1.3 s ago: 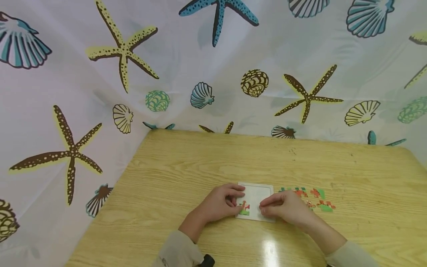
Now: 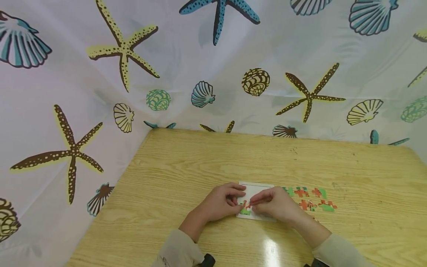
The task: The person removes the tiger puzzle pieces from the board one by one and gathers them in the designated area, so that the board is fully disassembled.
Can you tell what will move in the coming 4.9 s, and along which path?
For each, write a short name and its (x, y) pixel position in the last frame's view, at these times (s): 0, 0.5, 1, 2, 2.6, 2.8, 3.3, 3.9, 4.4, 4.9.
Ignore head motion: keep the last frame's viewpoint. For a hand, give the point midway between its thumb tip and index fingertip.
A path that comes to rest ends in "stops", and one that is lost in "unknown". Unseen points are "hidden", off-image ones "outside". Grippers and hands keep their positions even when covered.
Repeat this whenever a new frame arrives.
green and orange puzzle piece: (246, 208) (245, 208) (245, 207) (247, 207) (248, 206) (249, 206) (255, 206) (261, 206) (269, 203) (276, 206)
right hand: (236, 197) (235, 197) (234, 197) (236, 195) (238, 196) (239, 195) (244, 196) (251, 197) (259, 196) (265, 196)

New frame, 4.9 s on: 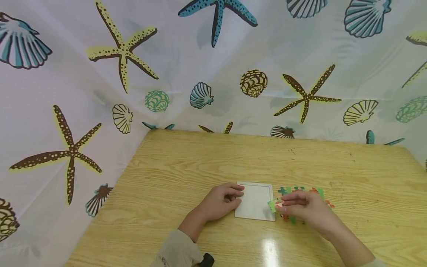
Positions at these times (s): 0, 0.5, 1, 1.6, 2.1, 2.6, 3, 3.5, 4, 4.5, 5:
green and orange puzzle piece: (274, 205) (280, 207) (284, 208) (291, 208) (297, 209) (303, 211) (308, 211) (314, 211) (319, 213) (322, 215) (324, 218)
right hand: (263, 196) (267, 197) (271, 199) (277, 200) (283, 200) (287, 201) (293, 201) (298, 203) (303, 204) (306, 206) (308, 209)

